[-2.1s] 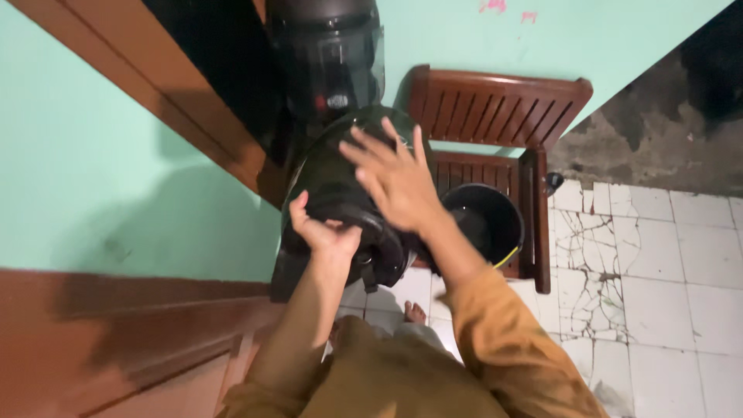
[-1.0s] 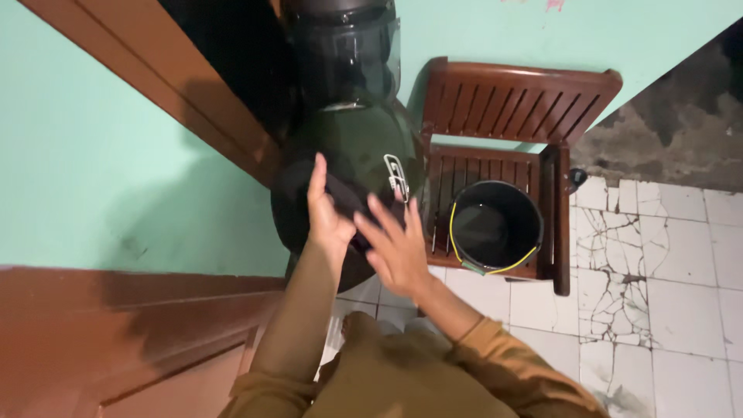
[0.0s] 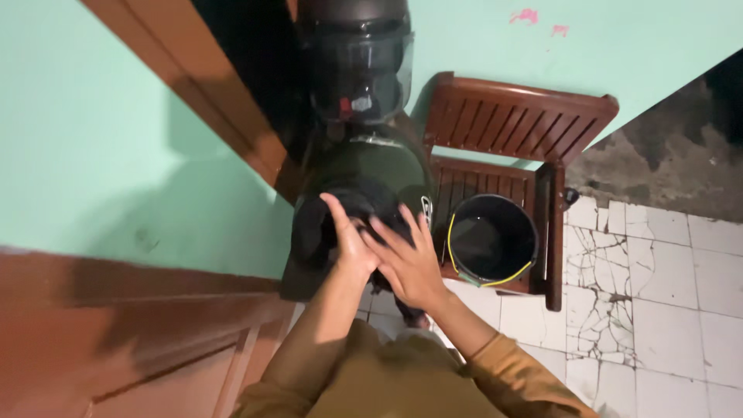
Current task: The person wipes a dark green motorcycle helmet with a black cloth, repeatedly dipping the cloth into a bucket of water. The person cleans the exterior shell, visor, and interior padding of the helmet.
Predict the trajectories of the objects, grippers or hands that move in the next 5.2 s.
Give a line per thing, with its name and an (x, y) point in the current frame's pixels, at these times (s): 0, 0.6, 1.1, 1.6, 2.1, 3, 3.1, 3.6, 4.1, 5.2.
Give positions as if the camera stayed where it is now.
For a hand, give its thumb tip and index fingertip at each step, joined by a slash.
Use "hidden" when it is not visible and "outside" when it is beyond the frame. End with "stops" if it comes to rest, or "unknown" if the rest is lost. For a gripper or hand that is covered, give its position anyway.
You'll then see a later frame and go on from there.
dark green motorcycle helmet: (363, 212) (374, 219) (357, 199) (365, 193) (359, 208) (358, 187) (361, 189) (366, 189) (358, 194) (346, 204)
black cloth: (395, 250) (389, 243) (410, 232) (429, 225) (472, 226) (440, 265) (437, 258) (429, 230) (418, 231) (385, 210)
left hand: (328, 201)/(387, 194) (315, 215)/(376, 195) (329, 197)/(374, 189) (313, 214)/(337, 191) (284, 238)/(310, 209) (277, 226)/(302, 189) (279, 226)/(305, 188) (287, 227)/(313, 187) (285, 236)/(308, 198) (279, 231)/(304, 199)
right hand: (379, 264)/(368, 234) (354, 201)/(343, 180) (393, 160)/(386, 134) (426, 201)/(435, 167) (463, 154)/(446, 140) (448, 229)/(443, 212) (465, 214)/(455, 192) (442, 196)/(442, 192) (411, 209)/(411, 202) (367, 195)/(369, 159)

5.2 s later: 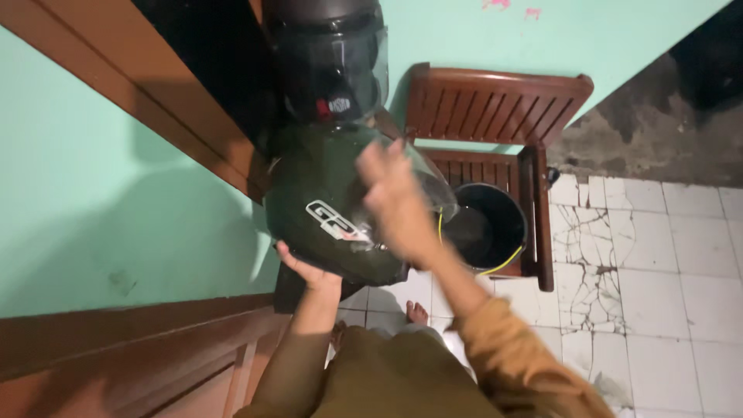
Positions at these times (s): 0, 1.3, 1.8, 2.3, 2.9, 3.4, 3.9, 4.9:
dark green motorcycle helmet: (346, 203) (365, 223) (378, 231) (374, 221) (362, 203) (331, 213) (331, 207) (364, 212)
black cloth: (392, 209) (388, 195) (473, 253) (461, 269) (413, 253) (370, 272) (348, 261) (500, 215)
left hand: (279, 237)/(302, 201) (322, 245)/(342, 210) (332, 230)/(359, 220) (302, 199)/(322, 208) (289, 207)/(298, 210) (282, 235)/(289, 235) (288, 248)/(303, 249) (473, 242)/(448, 218)
right hand: (373, 195)/(371, 157) (351, 189)/(341, 162) (446, 187)/(440, 186) (446, 204)/(431, 203) (425, 185)/(421, 185) (381, 201)/(386, 183) (341, 212)/(347, 194) (493, 223)/(514, 194)

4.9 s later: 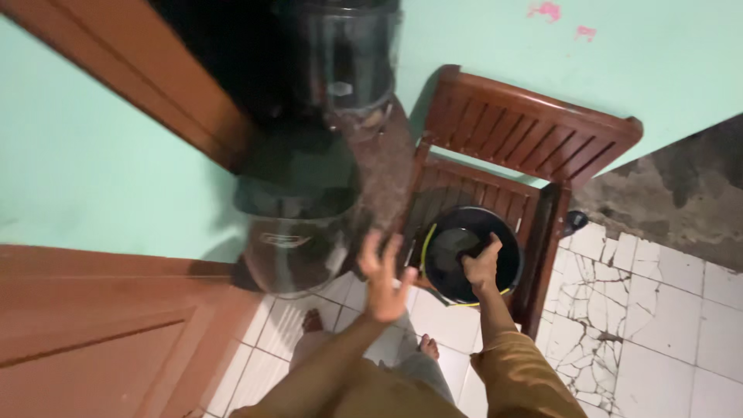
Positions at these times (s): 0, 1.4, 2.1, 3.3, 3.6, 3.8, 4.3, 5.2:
black cloth: (472, 250) (462, 238) (510, 252) (507, 250) (520, 236) (528, 241) (483, 240) (318, 173)
left hand: (413, 268)/(394, 237) (455, 232)/(468, 241) (520, 278)/(521, 258) (512, 252)/(508, 250) (522, 253)/(511, 227) (519, 252)/(513, 220) (461, 212)/(464, 201) (264, 187)/(261, 173)
right hand: (463, 256)/(494, 232) (457, 253)/(457, 242) (515, 241)/(504, 232) (519, 206)/(515, 229) (539, 209)/(522, 222) (559, 235)/(546, 222) (502, 233)/(506, 240) (324, 201)/(338, 204)

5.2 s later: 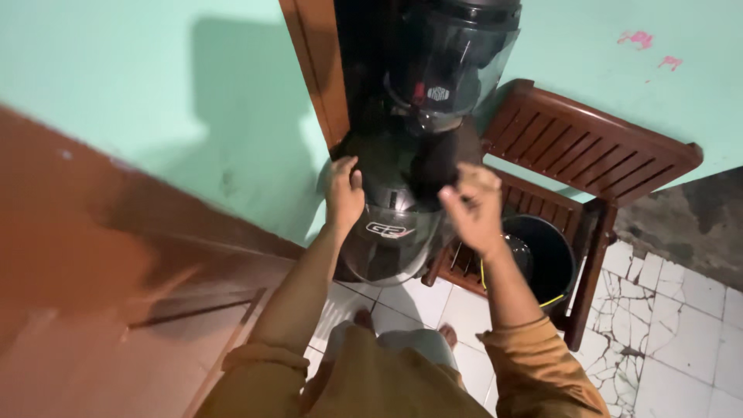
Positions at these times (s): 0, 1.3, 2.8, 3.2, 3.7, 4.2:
dark green motorcycle helmet: (389, 203) (391, 187) (397, 189) stops
black cloth: (439, 165) (371, 173) (385, 206) (418, 235) (413, 239) (388, 212)
left hand: (356, 173)/(355, 160) (320, 168)/(337, 158) (333, 216)/(333, 175) (326, 210)/(337, 178) (343, 192)/(337, 175) (339, 175)/(340, 174)
right hand: (444, 192)/(455, 197) (355, 196)/(348, 176) (347, 225)/(338, 202) (424, 251)/(401, 240) (421, 257)/(407, 238) (383, 228)/(375, 202)

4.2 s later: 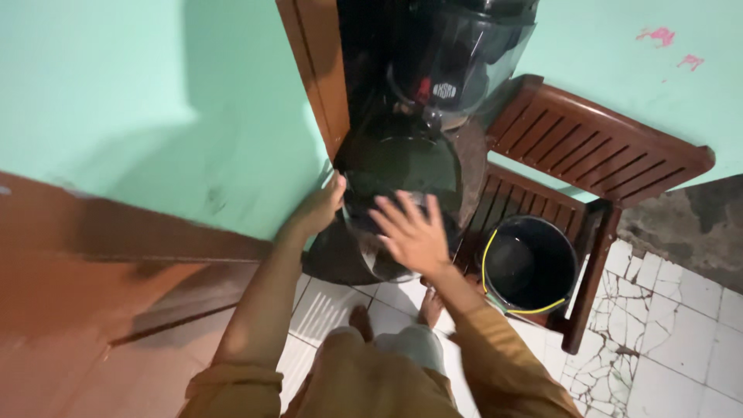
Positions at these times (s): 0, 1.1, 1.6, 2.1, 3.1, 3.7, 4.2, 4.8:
dark green motorcycle helmet: (398, 195) (406, 210) (411, 203) (409, 211) (407, 214) (408, 214) (395, 215) (394, 208)
black cloth: (389, 221) (443, 188) (410, 208) (443, 201) (421, 228) (456, 246) (438, 165) (438, 164)
left hand: (338, 180)/(339, 176) (371, 179)/(355, 162) (346, 178)/(329, 156) (358, 179)/(349, 158) (360, 178)/(359, 169) (357, 182)/(356, 170) (349, 187)/(333, 163) (356, 192)/(338, 168)
right hand: (384, 237)/(376, 210) (417, 182)/(416, 163) (369, 205)/(362, 191) (448, 196)/(450, 175) (393, 225)/(394, 197) (432, 238)/(445, 220) (428, 152)/(426, 141) (427, 162)/(412, 158)

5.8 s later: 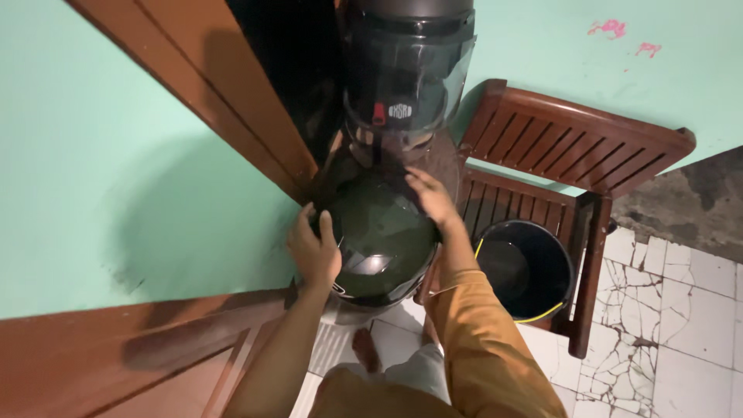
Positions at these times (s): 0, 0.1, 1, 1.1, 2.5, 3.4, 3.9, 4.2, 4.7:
dark green motorcycle helmet: (376, 238) (378, 242) (390, 247) (391, 242) (378, 221) (367, 229) (380, 230) (379, 227) (386, 242)
black cloth: (412, 186) (430, 210) (452, 260) (434, 254) (381, 300) (412, 190) (384, 262) (431, 205) (445, 269)
left hand: (326, 215)/(310, 206) (329, 215)/(312, 209) (347, 208)/(331, 198) (367, 216)/(349, 190) (363, 188)/(333, 158) (368, 200)/(340, 164) (365, 209)/(350, 169) (354, 211)/(343, 169) (365, 215)/(367, 173)
right hand: (410, 178)/(407, 170) (433, 207)/(421, 201) (448, 257)/(467, 233) (420, 263)/(446, 235) (377, 305)/(368, 290) (408, 181)/(407, 158) (378, 273)/(374, 243) (414, 166)/(402, 161) (450, 239)/(425, 232)

